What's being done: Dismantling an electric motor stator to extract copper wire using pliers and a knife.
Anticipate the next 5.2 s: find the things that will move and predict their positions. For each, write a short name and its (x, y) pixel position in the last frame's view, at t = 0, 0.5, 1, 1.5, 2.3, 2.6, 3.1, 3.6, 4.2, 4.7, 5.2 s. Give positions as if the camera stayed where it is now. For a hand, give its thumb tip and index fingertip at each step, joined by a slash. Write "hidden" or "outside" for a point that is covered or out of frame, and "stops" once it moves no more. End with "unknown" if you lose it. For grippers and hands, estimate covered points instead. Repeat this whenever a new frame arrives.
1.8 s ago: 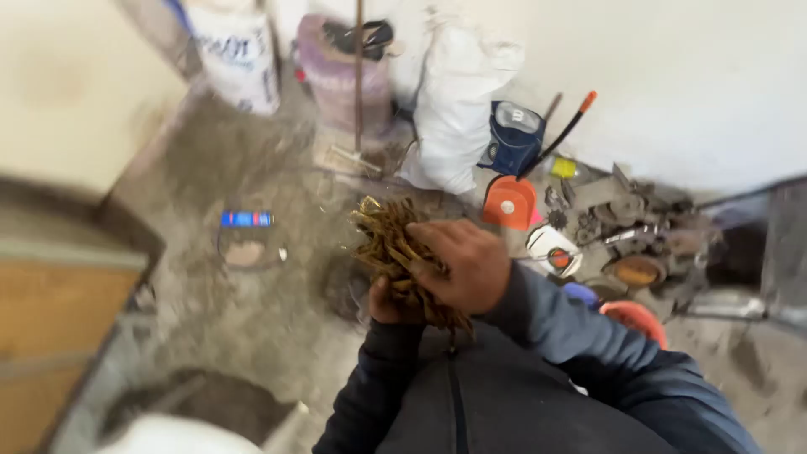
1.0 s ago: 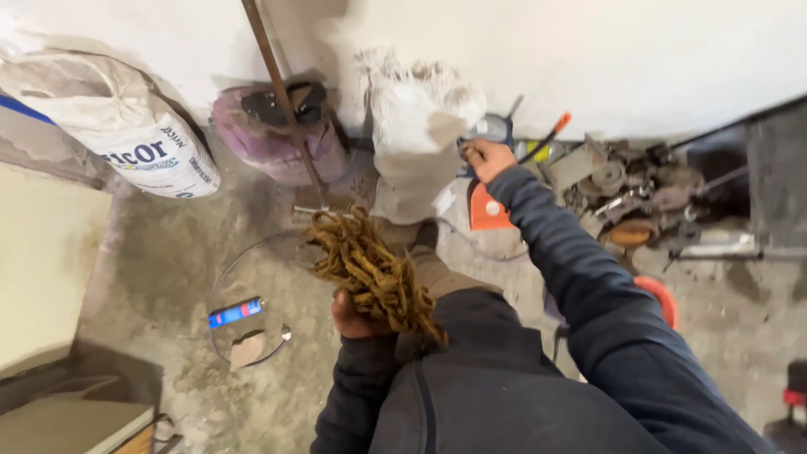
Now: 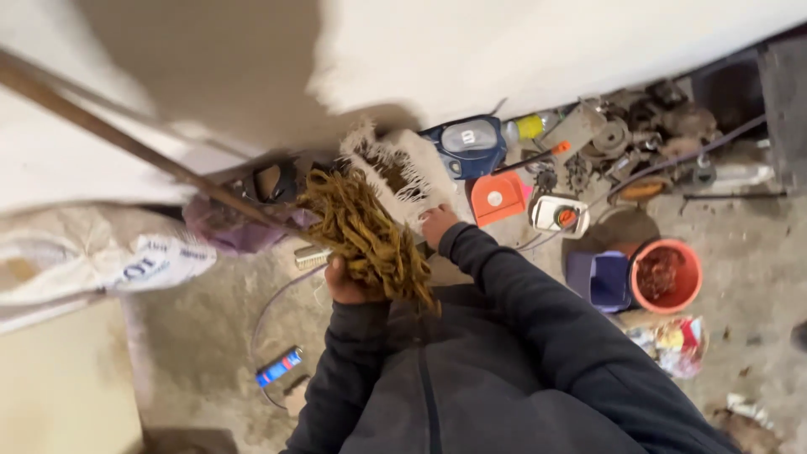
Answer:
bundle of brown fibrous strips: (366, 233) (390, 141) (446, 179) (432, 188) (428, 191) (438, 181) (425, 192) (415, 204) (413, 196) (417, 194) (408, 201)
frayed white woven sack: (401, 183) (438, 196) (408, 177) (401, 178) (399, 179) (400, 178) (393, 174) (394, 187) (407, 190) (394, 183) (395, 177)
left hand: (336, 262)/(353, 222) (400, 174)/(360, 150) (447, 201)/(431, 178) (426, 206)/(405, 188) (411, 208)/(399, 190) (427, 216)/(422, 196) (419, 192)/(414, 195) (418, 196)/(400, 197) (403, 154)/(401, 129) (407, 210)/(414, 193) (449, 208)/(441, 204)
right hand: (429, 234)/(429, 231) (438, 237)/(451, 232) (448, 225)/(467, 222) (443, 229)/(455, 228) (472, 185)/(475, 188) (462, 178)/(458, 184) (458, 211)/(453, 208) (473, 223)/(467, 225) (460, 228)/(460, 234) (469, 212)/(465, 218) (466, 208)/(466, 209)

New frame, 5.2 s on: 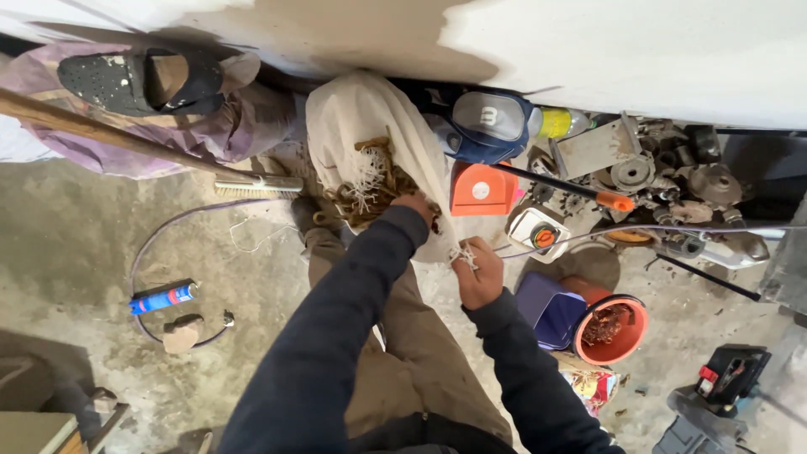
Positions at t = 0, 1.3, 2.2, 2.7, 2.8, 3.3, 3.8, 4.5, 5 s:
bundle of brown fibrous strips: (378, 189) (370, 187) (324, 199) (324, 199) (324, 199) (324, 199) (324, 199) hidden hidden
frayed white woven sack: (372, 151) (368, 153) (381, 158) (373, 158) (375, 156) (371, 160) (371, 176) (330, 316) (270, 330)
left hand: (427, 210)/(419, 198) (397, 209)/(412, 195) (345, 157)/(355, 137) (311, 172)/(312, 167) (308, 176)/(303, 174) (296, 165)/(297, 161) (295, 152)/(299, 140) (229, 434)/(221, 433) (249, 445)/(254, 441)
right hand: (456, 258)/(455, 258) (480, 227)/(470, 233) (491, 223)/(502, 212) (383, 230)/(379, 217) (385, 239)/(382, 231) (395, 249)/(404, 245) (397, 282)/(424, 280) (425, 407)/(422, 394) (364, 379)/(353, 367)

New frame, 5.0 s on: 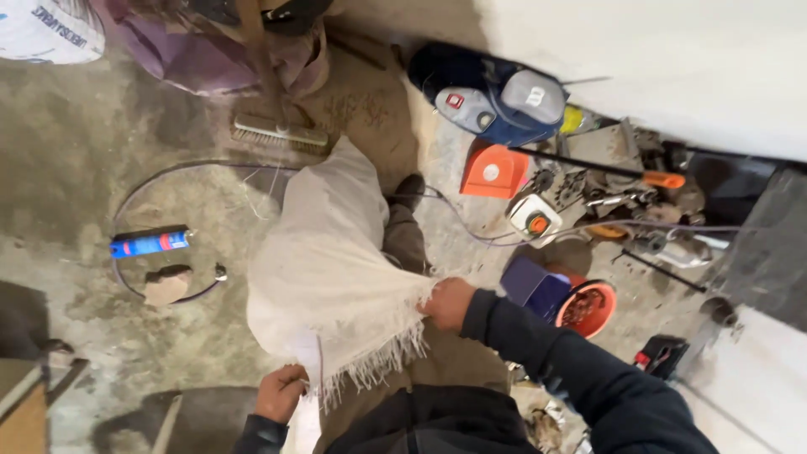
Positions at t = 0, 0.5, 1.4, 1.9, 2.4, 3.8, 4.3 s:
frayed white woven sack: (334, 267) (366, 244) hidden hidden (361, 198) (328, 281) (364, 288)
left hand: (303, 380)/(305, 377) (341, 292)/(341, 254) unknown
right hand: (437, 317)/(426, 306) (474, 294)/(479, 282) (369, 92)/(364, 83) (323, 132)/(307, 123) (344, 135)/(336, 121) (345, 303)/(344, 288) (432, 325)/(456, 301)

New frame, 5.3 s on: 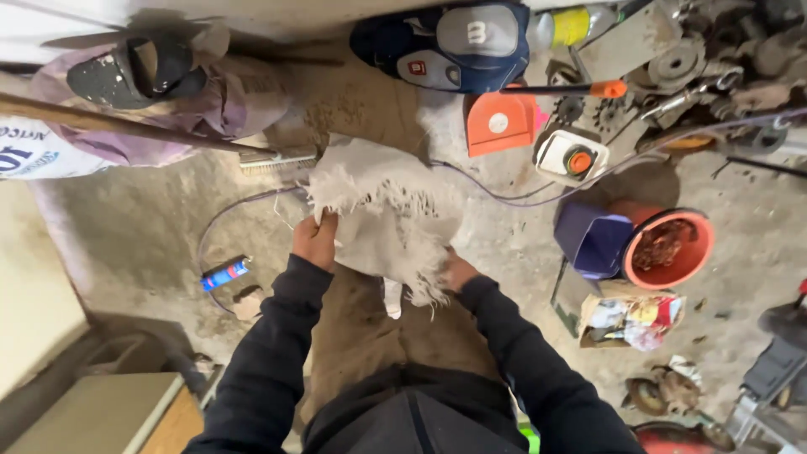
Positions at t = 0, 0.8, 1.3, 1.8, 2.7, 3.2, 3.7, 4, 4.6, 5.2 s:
frayed white woven sack: (385, 214) (323, 191) (298, 111) (273, 87) (309, 73) (334, 80) stops
left hand: (332, 212)/(333, 228) (211, 146)/(226, 154) (178, 61)/(197, 80) (155, 42)/(162, 44) (270, 130)/(295, 106) (207, 164)/(237, 135) (281, 232)/(310, 202) (373, 374)/(402, 351) (497, 434)/(503, 418) (651, 401)/(648, 389)
right hand: (428, 276)/(431, 267) (402, 233)/(415, 232) (393, 118)/(397, 127) (375, 61)/(386, 76) (354, 46)/(359, 39) (339, 172)/(331, 161) (384, 351)/(390, 341) (417, 404)/(422, 394) outside outside

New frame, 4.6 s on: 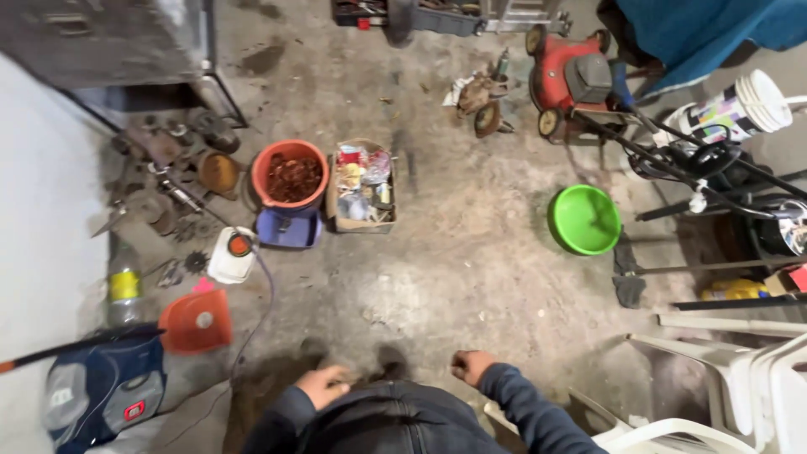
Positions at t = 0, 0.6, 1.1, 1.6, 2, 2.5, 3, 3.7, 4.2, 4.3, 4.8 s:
small yellowish-brown scrap: (395, 136) (395, 136) (395, 136) (395, 136) (395, 136) (395, 136) (400, 122) (410, 98) (451, 165) (480, 183) (524, 294)
small dark brown scrap: (387, 101) (387, 101) (387, 101) (387, 101) (387, 101) (424, 85) (401, 86) (401, 51) hidden hidden hidden
left hand: (345, 383)/(345, 368) (370, 198)/(367, 197) (409, 141)/(405, 141) (413, 104)/(409, 109) (385, 69)/(381, 72) (403, 118)/(403, 113) (397, 105)/(396, 103) (405, 64)/(402, 68) (450, 124)/(440, 133) (483, 143)/(473, 153) (521, 265)/(519, 277)
right hand: (451, 371)/(453, 364) (512, 256)/(513, 256) (523, 184)/(522, 186) (462, 38)/(461, 40) (415, 74)/(418, 75) (427, 92)/(427, 87) (406, 85)/(401, 84) (400, 52)/(394, 51) (424, 54)/(418, 54) (424, 62)/(418, 61) (444, 194)/(436, 198)

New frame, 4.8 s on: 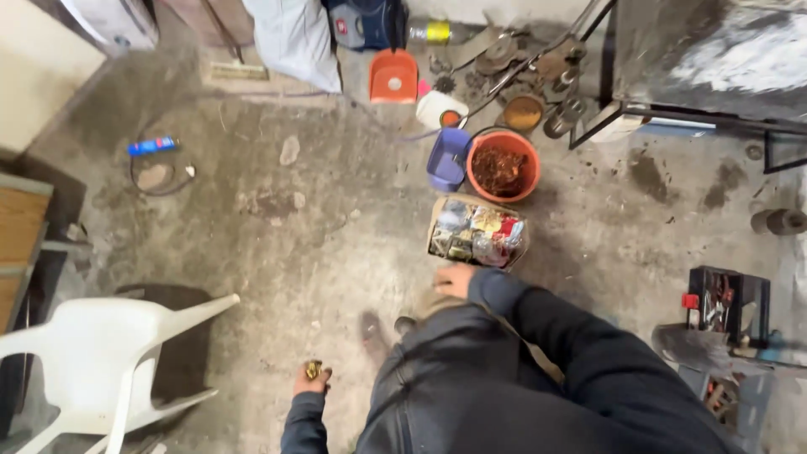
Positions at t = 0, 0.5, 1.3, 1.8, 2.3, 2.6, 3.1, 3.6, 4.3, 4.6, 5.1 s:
frayed white woven sack: (293, 40) (293, 40) (293, 40) (290, 12) (297, 43) (293, 30) (310, 30) (310, 30) (310, 30) (310, 30) hidden
small yellowish-brown scrap: (311, 370) (260, 243) (181, 48) outside hidden hidden hidden hidden hidden hidden hidden
left hand: (335, 366)/(324, 360) (278, 340)/(273, 340) (177, 32)/(177, 25) outside outside outside (317, 65)/(328, 64) (422, 214)/(429, 212) (628, 347)/(629, 344) (623, 284)/(609, 282) (794, 187)/(782, 179)
right hand: (440, 291)/(439, 284) (396, 212)/(403, 206) outside outside outside outside (326, 205)/(341, 210) (341, 345)/(348, 345) outside outside outside

